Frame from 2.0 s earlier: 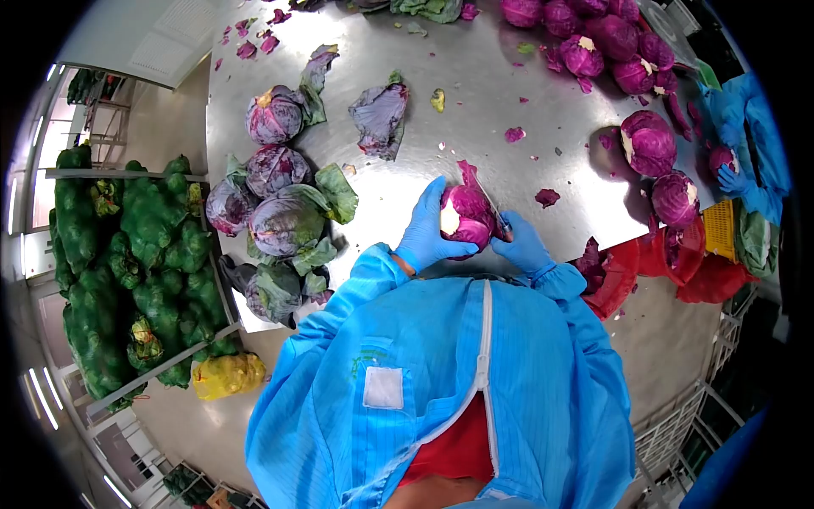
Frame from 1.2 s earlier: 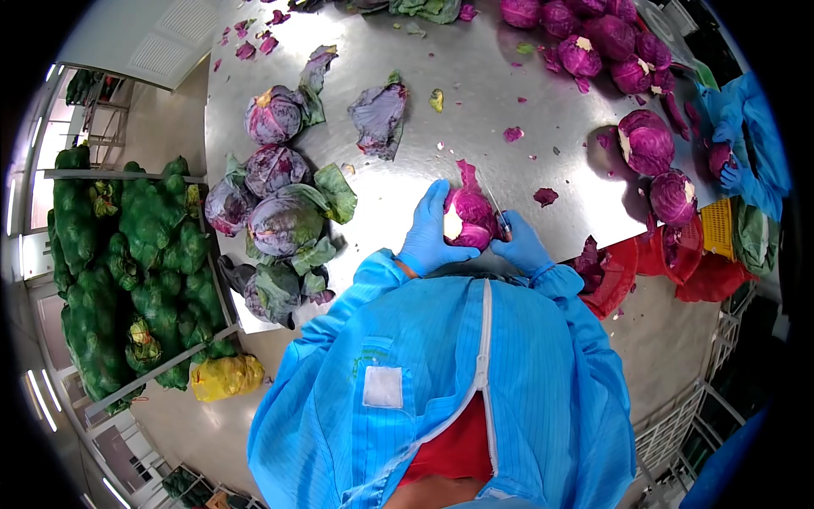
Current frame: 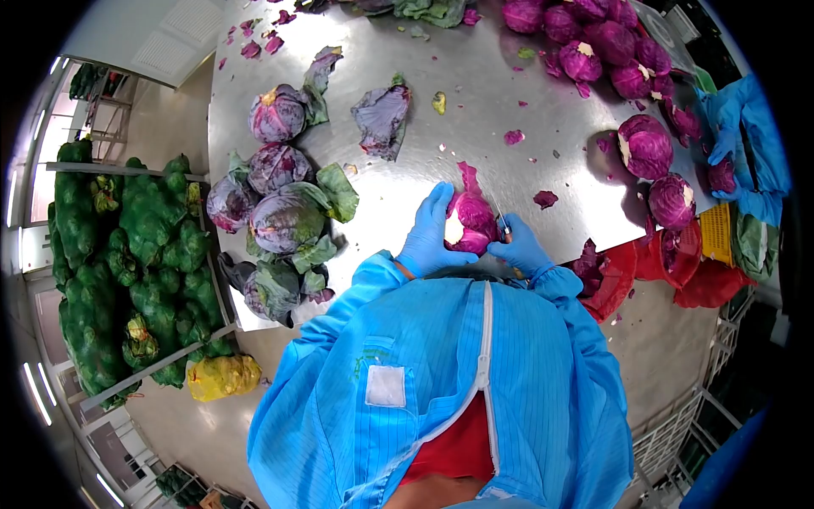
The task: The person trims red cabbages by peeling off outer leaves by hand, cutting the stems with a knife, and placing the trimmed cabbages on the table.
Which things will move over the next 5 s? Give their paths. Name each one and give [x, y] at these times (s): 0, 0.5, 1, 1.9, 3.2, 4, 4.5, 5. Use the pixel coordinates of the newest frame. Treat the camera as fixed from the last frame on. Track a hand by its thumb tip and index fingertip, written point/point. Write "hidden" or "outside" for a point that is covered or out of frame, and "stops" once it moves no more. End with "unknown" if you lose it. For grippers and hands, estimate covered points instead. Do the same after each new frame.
small curved knife: [502, 220] [502, 225] [541, 213] [527, 142] [577, 214] [567, 212] [588, 209] [585, 212]
bright purple peeled cabbage: [469, 224] [456, 222] [439, 215] [443, 212] [472, 222] stops
dark gray and purple cloth: [237, 272] [237, 272] [237, 272] [237, 272] [237, 272] [206, 253] [376, 2] [475, 45]
broad magenta cabbage leaf: hidden [493, 230] [512, 228] hidden hidden hidden hidden hidden
left hand: [474, 259]/[449, 187] [455, 250]/[435, 182] [435, 232]/[419, 177] [452, 232]/[420, 179] [240, 335]/[239, 333] [176, 240]/[173, 225] outside [498, 31]/[465, 16]
right hand: [490, 246]/[498, 233] [490, 239]/[495, 225] [527, 223]/[531, 216] [533, 173]/[539, 152] [570, 221]/[578, 212] [565, 232]/[571, 228] [586, 228]/[591, 223] [582, 227]/[587, 220]

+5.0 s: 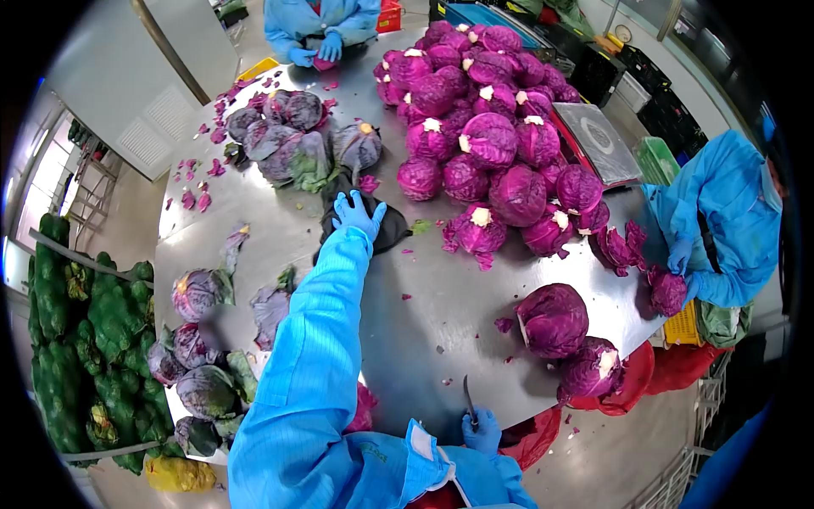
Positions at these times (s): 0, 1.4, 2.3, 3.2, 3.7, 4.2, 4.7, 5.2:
small curved knife: [471, 403] [482, 410] [493, 425] [521, 467] [522, 472] [552, 469] [339, 436] [339, 412]
dark gray and purple cloth: [366, 224] [418, 239] [486, 313] [404, 345] [479, 389] [501, 476] [118, 436] [179, 429]
left hand: [386, 208]/[354, 191] [444, 256]/[442, 236] [491, 329]/[504, 309] [381, 356]/[382, 316] [460, 420]/[476, 377] [506, 468]/[525, 448] [110, 442]/[97, 436] [182, 436]/[183, 431]
right hand: [465, 419]/[472, 412] [472, 418]/[478, 413] [480, 421]/[483, 419] [513, 458]/[514, 456] [517, 463]/[518, 461] [534, 465]/[535, 461] [339, 462]/[347, 433] [336, 443]/[341, 411]

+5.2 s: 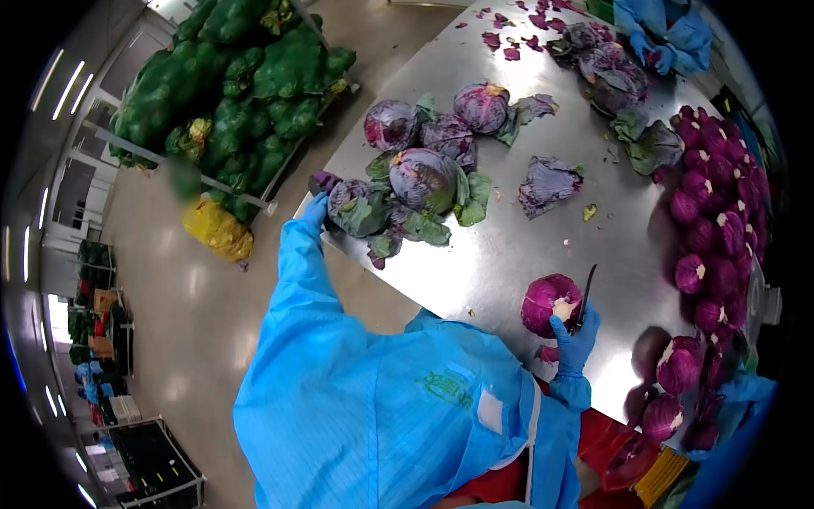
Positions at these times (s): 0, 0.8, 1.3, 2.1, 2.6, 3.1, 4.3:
small curved knife: [585, 298] hidden hidden hidden [549, 144] [643, 296] [598, 446]
bright purple peeled cabbage: [552, 305] [581, 310] [668, 326] [660, 331] stops
dusky purple cabbage with yellowish stem: [482, 108] [482, 108] [482, 108] [486, 111] [515, 140] [599, 286] [588, 349]
left hand: [329, 196]/[328, 193] [590, 326]/[591, 280] [671, 337]/[665, 304] [484, 91]/[459, 85] [534, 129]/[507, 114] [591, 308]/[597, 265] [569, 373]/[613, 325]
right hand: [552, 320]/[584, 298] [601, 331]/[615, 322] [675, 338]/[692, 333] [635, 262]/[646, 253] [536, 137]/[535, 144] [617, 297]/[627, 288] [590, 444]/[598, 448]

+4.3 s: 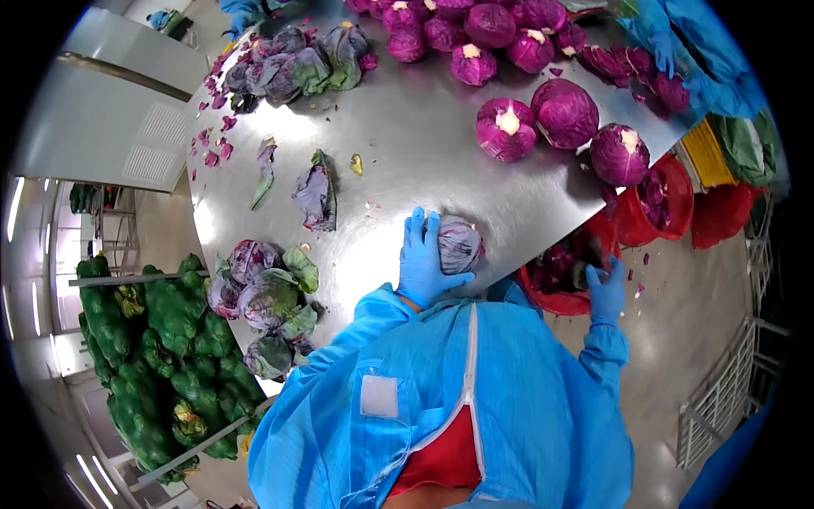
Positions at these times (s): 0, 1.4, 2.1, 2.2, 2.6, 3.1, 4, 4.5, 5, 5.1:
small curved knife: [598, 258] [474, 246] [476, 249] [476, 260] [452, 219] [497, 249] [507, 266] [418, 247] stops
dusky purple cabbage with yellowish stem: [453, 246] [451, 244] [447, 250] [436, 257] [417, 252] stops
cut cabbage stem piece: hidden hidden [487, 221] [483, 220] [483, 220] [512, 224] hidden hidden hidden hidden
left hand: [466, 277]/[433, 212] [470, 266]/[430, 204] [466, 280]/[426, 221] [449, 290]/[407, 234] [426, 282]/[382, 233] [427, 285]/[389, 242] [444, 280]/[409, 196] [434, 288]/[385, 232] [441, 285]/[388, 232] [441, 284]/[386, 233]
right hand: [587, 269]/[602, 258] [483, 269]/[492, 267] [473, 260]/[481, 253] [469, 270]/[477, 262] [443, 252]/[446, 225] [489, 260]/[498, 228] [494, 268]/[496, 252] [431, 267]/[434, 238] [432, 261]/[431, 236] [431, 259]/[430, 236]

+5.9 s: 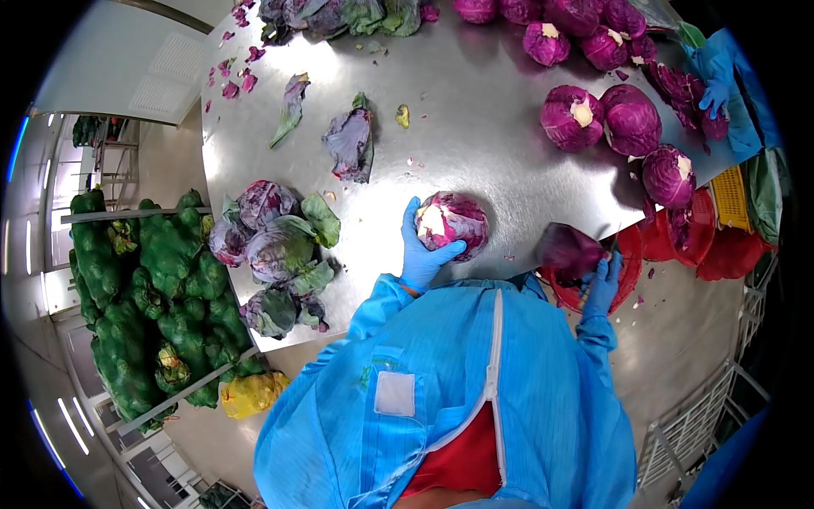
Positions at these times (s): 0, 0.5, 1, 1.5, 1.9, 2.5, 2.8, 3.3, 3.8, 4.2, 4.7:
small curved knife: [603, 265] [481, 203] [497, 203] [492, 206] [490, 205] [487, 204] [486, 203] [475, 218] [556, 189] [464, 217] [466, 217]
dusky purple cabbage with yellowish stem: [452, 227] [467, 219] [470, 219] [471, 221] [460, 226] [458, 225] [467, 223] stops
left hand: [463, 248]/[417, 201] [478, 238]/[427, 191] [484, 241]/[433, 186] [490, 255]/[446, 187] [474, 256]/[454, 184] [460, 259]/[435, 198] [482, 257]/[441, 186] [484, 254]/[440, 187] [477, 262]/[443, 188] [480, 262]/[445, 190] [486, 250]/[439, 188]
right hand: [604, 258]/[613, 250] [481, 254]/[497, 202] [498, 243]/[506, 219] [494, 248]/[502, 224] [577, 261]/[593, 240] [490, 223]/[493, 190] [501, 228]/[506, 198] [487, 237]/[494, 202] [555, 207]/[565, 186] [483, 235]/[484, 194] [483, 234]/[484, 195]

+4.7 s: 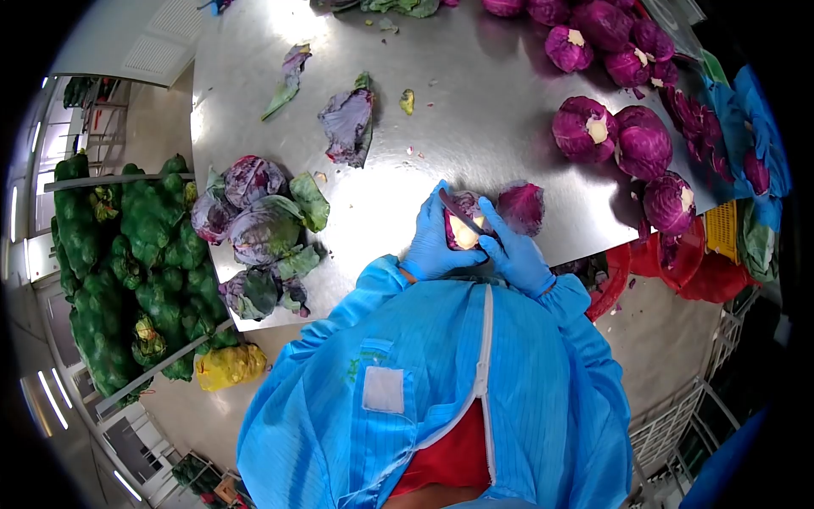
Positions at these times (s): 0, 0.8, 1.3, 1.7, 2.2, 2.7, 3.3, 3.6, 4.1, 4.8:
small curved knife: [467, 221] [524, 227] [494, 191] [498, 197] [522, 217] [493, 223] [457, 232] [463, 222] [503, 237] [550, 215]
dusky purple cabbage with yellowish stem: [464, 224] [467, 228] [474, 236] [478, 240] [469, 236] [455, 236] [451, 233] [451, 228] [448, 233] [440, 233]
small purple leaf piece: hidden [480, 198] [491, 209] [497, 213] [491, 206] [556, 223] stops
left hand: [483, 258]/[441, 186] [469, 269]/[441, 192] [477, 276]/[458, 196] [484, 280]/[470, 200] [468, 276]/[461, 195] [445, 271]/[453, 190] [434, 261]/[456, 185] [438, 256]/[457, 179] [434, 263]/[436, 188] [428, 227]/[416, 199]
right hand: [482, 241]/[488, 200] [518, 203]/[513, 191] [492, 241]/[499, 198] [505, 234]/[510, 207] [501, 213]/[505, 203] [519, 236]/[531, 203] [472, 250]/[475, 204] [476, 237]/[472, 205] [504, 216]/[500, 192] [534, 233]/[559, 207]

